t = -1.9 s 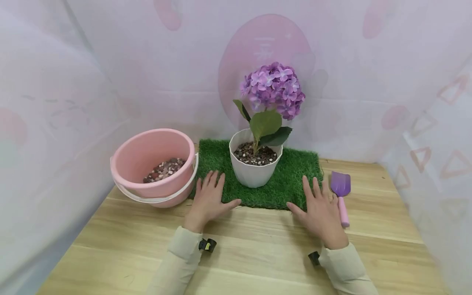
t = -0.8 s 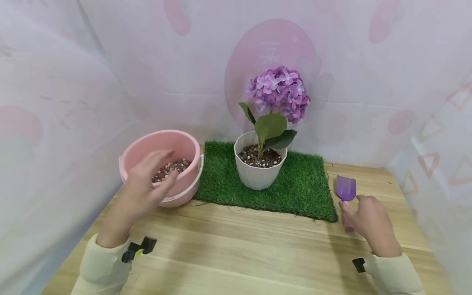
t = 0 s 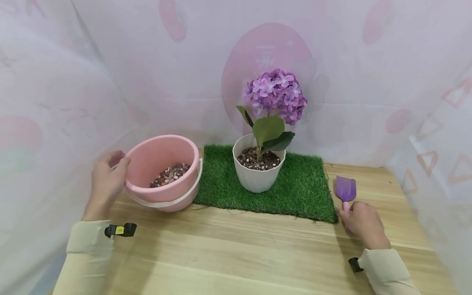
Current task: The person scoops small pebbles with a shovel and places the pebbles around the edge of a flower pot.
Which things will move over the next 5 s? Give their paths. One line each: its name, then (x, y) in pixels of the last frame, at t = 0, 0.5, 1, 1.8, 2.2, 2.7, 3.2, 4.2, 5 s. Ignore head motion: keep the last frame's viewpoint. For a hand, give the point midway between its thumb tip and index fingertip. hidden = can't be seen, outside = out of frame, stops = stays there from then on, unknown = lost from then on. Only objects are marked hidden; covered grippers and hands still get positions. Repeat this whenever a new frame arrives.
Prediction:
pink plastic bucket: (164, 173) (162, 172) (162, 172) (161, 174) (160, 175) (158, 177) (157, 182) (168, 203) (200, 214)
purple shovel with pink handle: (346, 202) (347, 202) (350, 198) (351, 196) (353, 197) (353, 196) (355, 197) (348, 194) (344, 191)
left hand: (119, 152) (122, 156) (123, 155) (120, 158) (117, 162) (115, 165) (113, 172) (126, 190) (155, 195)
right hand: (336, 214) (340, 215) (347, 208) (351, 201) (352, 202) (352, 200) (354, 200) (350, 198) (347, 196)

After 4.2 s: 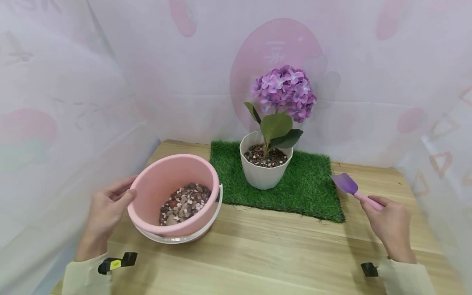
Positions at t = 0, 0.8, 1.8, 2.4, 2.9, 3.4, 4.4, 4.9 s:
pink plastic bucket: (175, 197) (207, 209) (224, 209) stops
purple shovel with pink handle: (356, 193) (353, 190) (349, 181) (334, 166) (312, 162) (280, 173) (255, 195) (247, 202)
left hand: (134, 184) (162, 189) (188, 181) stops
right hand: (357, 199) (354, 196) (351, 186) (336, 171) (319, 167) (283, 177) (258, 193) (252, 196)

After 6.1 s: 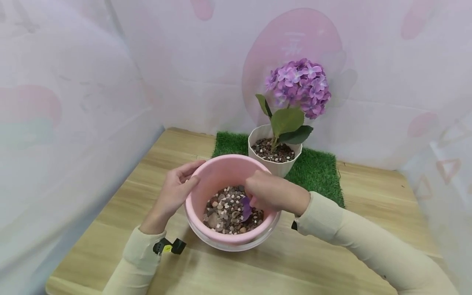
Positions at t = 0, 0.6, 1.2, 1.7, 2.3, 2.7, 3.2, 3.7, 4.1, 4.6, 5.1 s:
purple shovel with pink handle: (249, 206) (240, 203) (240, 202) (230, 197) (230, 199) (232, 200) (237, 197) (240, 195) (242, 194) (251, 191) (268, 188)
scoop of small pebbles: hidden hidden (227, 203) (215, 200) (214, 203) (213, 204) (211, 201) (213, 197) (214, 195) (222, 189) (239, 184)
right hand: (248, 203) (236, 199) (244, 196) (225, 195) (224, 197) (227, 199) (234, 198) (239, 197) (244, 195) (254, 193) (270, 189)

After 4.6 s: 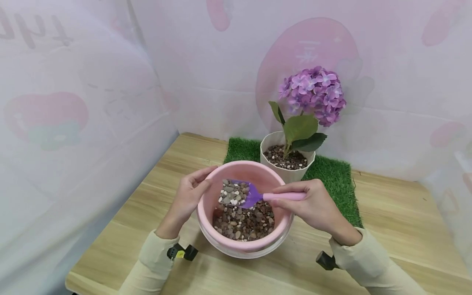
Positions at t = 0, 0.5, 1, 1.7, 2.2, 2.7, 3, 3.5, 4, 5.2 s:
purple shovel with pink handle: (263, 197) (279, 195) (302, 188) (315, 171) (310, 166) (299, 159) (295, 157) (301, 160) (308, 159) (318, 161)
scoop of small pebbles: (234, 193) (250, 190) (272, 180) (288, 162) (286, 159) (279, 155) (277, 154) (282, 157) (277, 155) hidden
right hand: (265, 199) (282, 196) (305, 190) (317, 173) (309, 165) (296, 159) (292, 157) (296, 161) (303, 160) (317, 162)

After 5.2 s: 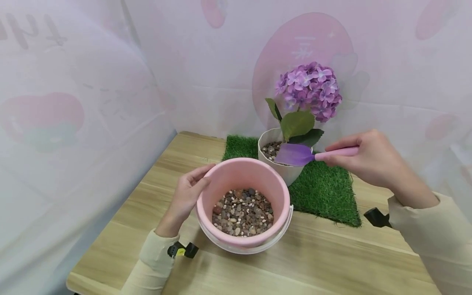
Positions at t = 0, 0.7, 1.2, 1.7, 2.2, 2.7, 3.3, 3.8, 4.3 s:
purple shovel with pink handle: (315, 157) (291, 175) (281, 184) (271, 197) (262, 206) (256, 208) (247, 211) (245, 212) (242, 211)
right hand: (314, 158) (288, 177) (276, 186) (261, 202) (260, 200) (251, 204) (248, 210) (239, 208) (237, 208)

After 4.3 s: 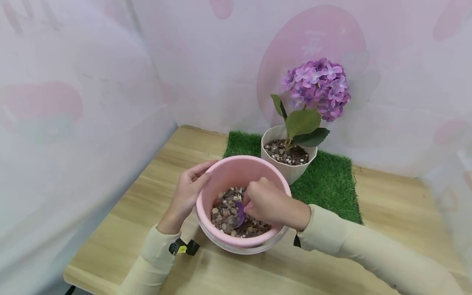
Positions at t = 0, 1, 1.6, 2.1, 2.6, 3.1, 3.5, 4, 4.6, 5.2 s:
purple shovel with pink handle: (244, 211) (243, 200) (249, 196) (256, 194) (270, 189) (287, 184) (301, 182) (319, 178) (331, 172) (335, 170)
scoop of pebbles with large beige stone: (227, 214) (221, 202) (222, 194) (229, 188) (242, 183) (258, 174) (273, 171) (291, 164) (307, 159) (311, 158)
right hand: (239, 208) (240, 198) (249, 196) (258, 194) (274, 190) (290, 185) (305, 183) (323, 179) (333, 173) (335, 170)

